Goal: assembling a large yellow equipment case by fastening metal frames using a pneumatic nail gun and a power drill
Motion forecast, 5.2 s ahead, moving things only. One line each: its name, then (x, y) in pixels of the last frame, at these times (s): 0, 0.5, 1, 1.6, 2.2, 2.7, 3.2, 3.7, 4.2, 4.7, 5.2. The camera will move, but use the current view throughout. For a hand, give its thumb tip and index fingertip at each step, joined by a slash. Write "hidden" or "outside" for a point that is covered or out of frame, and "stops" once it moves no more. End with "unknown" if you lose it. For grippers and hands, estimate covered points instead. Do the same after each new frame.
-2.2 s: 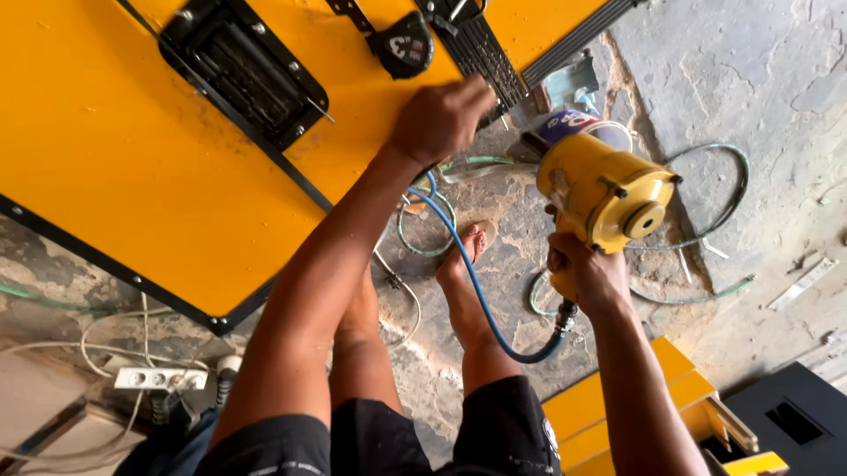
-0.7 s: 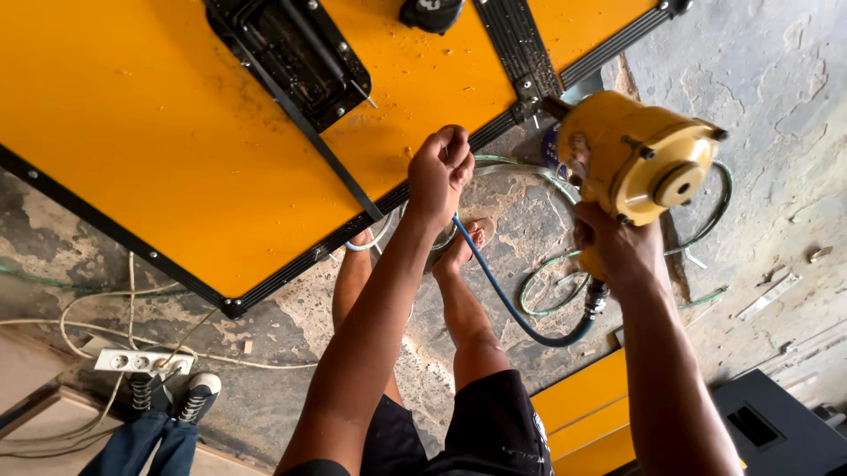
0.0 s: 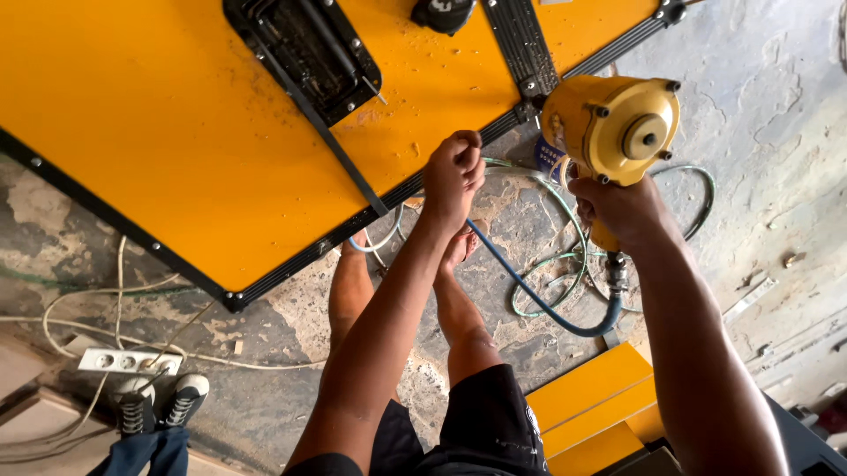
yellow pneumatic rivet gun: (605, 132) (618, 247) (609, 268) (588, 214) (589, 201) (589, 198) (591, 199) (589, 197) (592, 198) (582, 181) (579, 183)
left hand: (465, 146)/(481, 142) (488, 146)/(515, 152) (487, 155)/(508, 168) (545, 124)/(528, 153) (540, 122)/(542, 118) (540, 118)/(546, 121) (536, 117)/(543, 116) (536, 118)/(546, 117) (537, 114)/(545, 119) (540, 112)/(544, 114) (505, 132)/(515, 128)
right hand: (579, 183)/(585, 190) (557, 293)/(581, 293) (557, 302)/(565, 318) (563, 236)/(551, 217) (558, 225)/(549, 210) (556, 221)/(546, 208) (558, 224)/(547, 206) (555, 221)/(541, 204) (560, 219)/(555, 224) (557, 207)/(545, 192) (543, 206)/(537, 190)

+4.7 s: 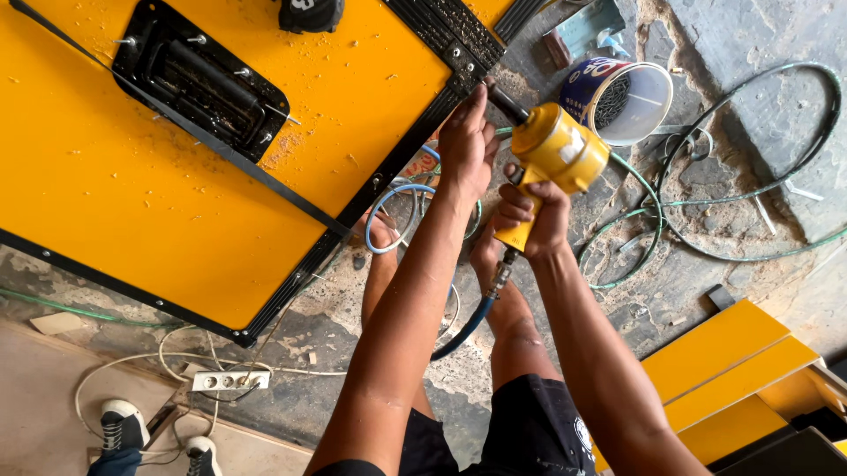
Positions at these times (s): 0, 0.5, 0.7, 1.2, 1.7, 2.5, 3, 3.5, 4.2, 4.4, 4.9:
yellow pneumatic rivet gun: (557, 151) (555, 154) (558, 160) (534, 275) (483, 296) (479, 313) (463, 284) (432, 262) (430, 246) (409, 238) (446, 293)
left hand: (483, 83)/(497, 82) (458, 115)/(472, 106) (451, 122)/(471, 112) (458, 148)/(479, 159) (416, 168)/(431, 188) (404, 167)/(421, 187) (386, 185)/(398, 216) (364, 179)/(386, 194) (388, 178)/(396, 212) (399, 194)/(408, 191) (365, 204)/(387, 214)
right hand: (533, 188)/(515, 174) (517, 191)/(506, 173) (517, 197)/(510, 186) (490, 316)/(493, 327) (438, 345)/(450, 353) (442, 356)/(439, 372) (421, 324)/(438, 355) (398, 302)/(408, 327) (402, 288)/(410, 316) (386, 279)/(401, 273) (408, 329)/(423, 345)

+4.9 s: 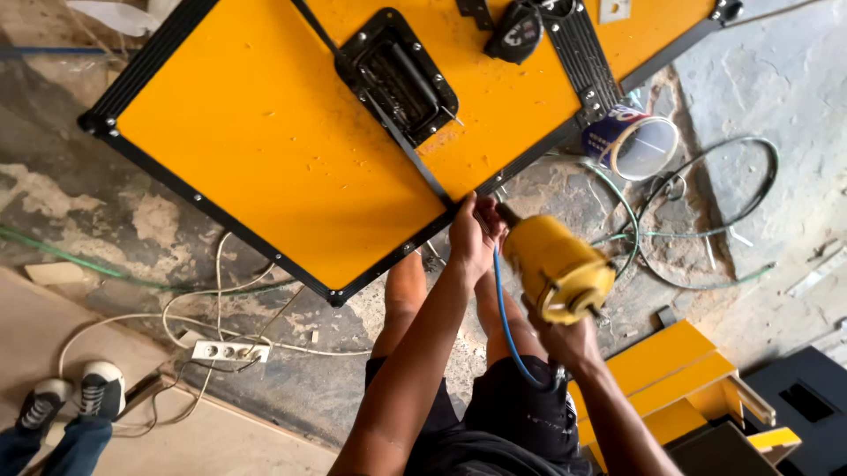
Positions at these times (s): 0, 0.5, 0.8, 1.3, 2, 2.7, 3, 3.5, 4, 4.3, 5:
yellow pneumatic rivet gun: (556, 268) (540, 296) (584, 269) (553, 244) (555, 242) (556, 239) (556, 290) (536, 348) (475, 304) (463, 297) (469, 303)
left hand: (472, 191)/(493, 202) (468, 183)/(483, 199) (497, 199)/(506, 208) (501, 183)/(513, 182) (500, 181)/(512, 177) (464, 207)/(482, 206) (471, 211)/(485, 218) (460, 240)/(474, 252) (420, 250)/(422, 243) (416, 246)/(426, 239) (416, 244)/(428, 241)
right hand: (521, 294)/(528, 308) (511, 320)/(517, 330) (551, 293)/(556, 301) (533, 264)/(532, 271) (533, 262)/(533, 269) (528, 257)/(522, 249) (527, 312)/(517, 326) (503, 371)/(511, 384) (455, 325)/(443, 314) (443, 319)/(430, 303) (446, 321)/(438, 311)

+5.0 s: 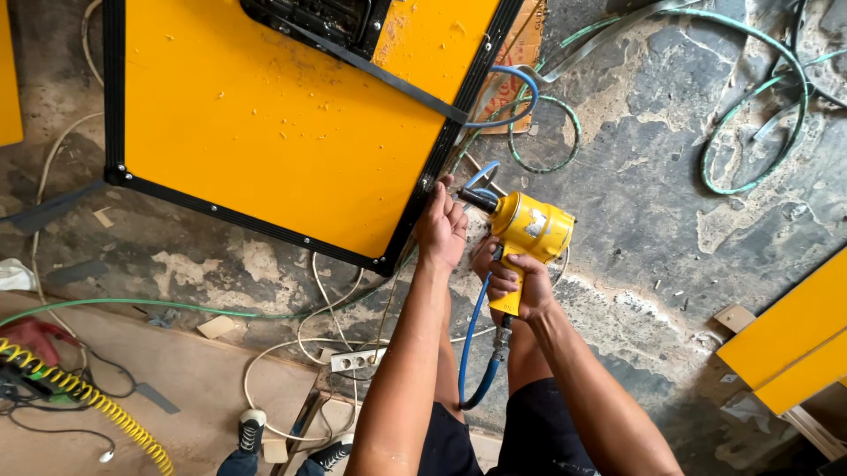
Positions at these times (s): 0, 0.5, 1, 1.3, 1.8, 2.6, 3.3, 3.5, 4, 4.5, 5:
yellow pneumatic rivet gun: (531, 227) (521, 219) (526, 223) (525, 222) (526, 220) (526, 220) (511, 210) (522, 215) (546, 307) (537, 315) (489, 245)
left hand: (439, 183)/(452, 174) (437, 183)/(450, 172) (438, 183)/(453, 174) (438, 183)/(452, 173) (437, 183)/(452, 175) (438, 180)/(453, 174) (436, 201)/(446, 186) (430, 222)/(440, 203) (452, 202)/(472, 208) (443, 204)/(453, 217) (421, 186)/(438, 178)
right hand: (509, 258)/(495, 249) (501, 252)/(482, 239) (505, 255)/(486, 241) (506, 255)/(487, 241) (505, 254)/(487, 242) (505, 254)/(487, 241) (496, 242)/(482, 238) (495, 250)/(483, 242) (514, 353)/(512, 344) (501, 352)/(506, 365) (466, 291)/(471, 292)

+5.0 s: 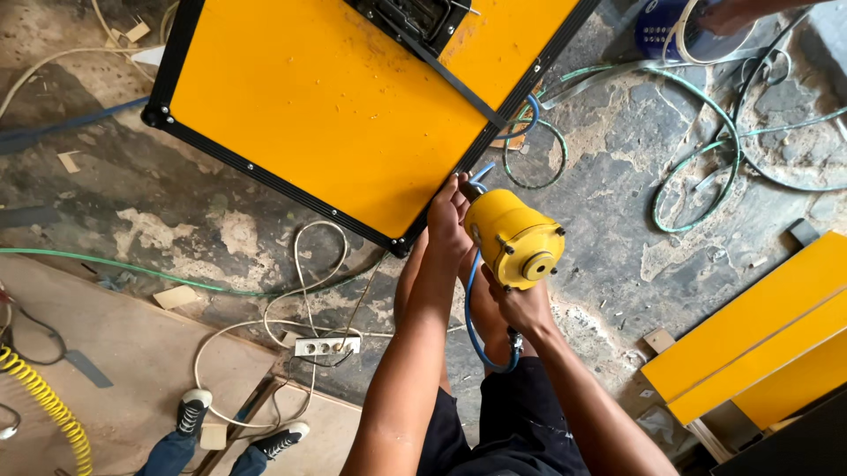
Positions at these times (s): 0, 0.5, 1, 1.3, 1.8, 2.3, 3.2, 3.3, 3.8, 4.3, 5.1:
yellow pneumatic rivet gun: (511, 238) (498, 230) (490, 220) (479, 212) (483, 273) (523, 186) (499, 31) (504, 39) (512, 47) (488, 40) (485, 39)
left hand: (452, 179)/(468, 174) (456, 170)/(469, 171) (453, 175)/(461, 178) (438, 169)/(451, 184) (428, 177)/(444, 188) (393, 118)/(413, 140) (449, 40)/(449, 29) (449, 39)/(450, 31) (446, 36)/(447, 31) (442, 56)/(430, 28) (463, 68)/(451, 21)
right hand: (485, 276)/(488, 278) (481, 267)/(482, 249) (488, 262)/(479, 252) (477, 252)/(471, 249) (462, 330)/(471, 313) (484, 237)/(497, 248) (484, 96)/(500, 97) (484, 96)/(493, 110) (485, 106)/(488, 124) (473, 89)/(486, 103) (454, 86)/(473, 103)

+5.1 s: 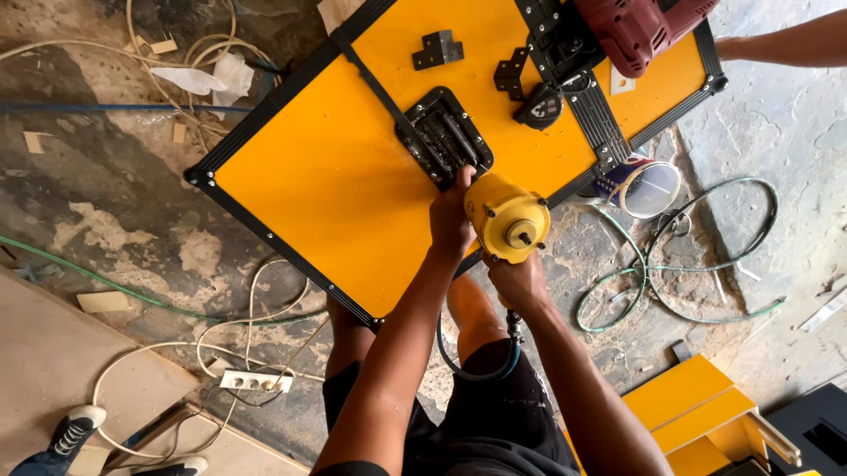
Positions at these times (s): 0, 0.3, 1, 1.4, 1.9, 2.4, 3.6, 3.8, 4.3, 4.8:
yellow pneumatic rivet gun: (506, 217) (538, 255) (570, 288) (597, 166) (573, 132) (566, 130) (532, 135) (542, 129) (582, 220) (594, 215)
left hand: (473, 203)/(474, 169) (459, 208)/(450, 196) (465, 200)/(473, 213) (462, 170)/(476, 190) (476, 164)/(474, 179) (474, 163)/(475, 178) (475, 164)/(479, 172) (475, 162)/(479, 170) (468, 163)/(491, 161) (458, 163)/(479, 171)
right hand: (475, 242)/(486, 256) (495, 288)/(508, 300) (540, 324)/(540, 335) (565, 210)/(579, 215) (555, 181)/(568, 185) (555, 184)/(540, 173) (525, 189)/(527, 185) (535, 187)/(530, 182) (556, 272)/(550, 240) (562, 266)/(557, 240)

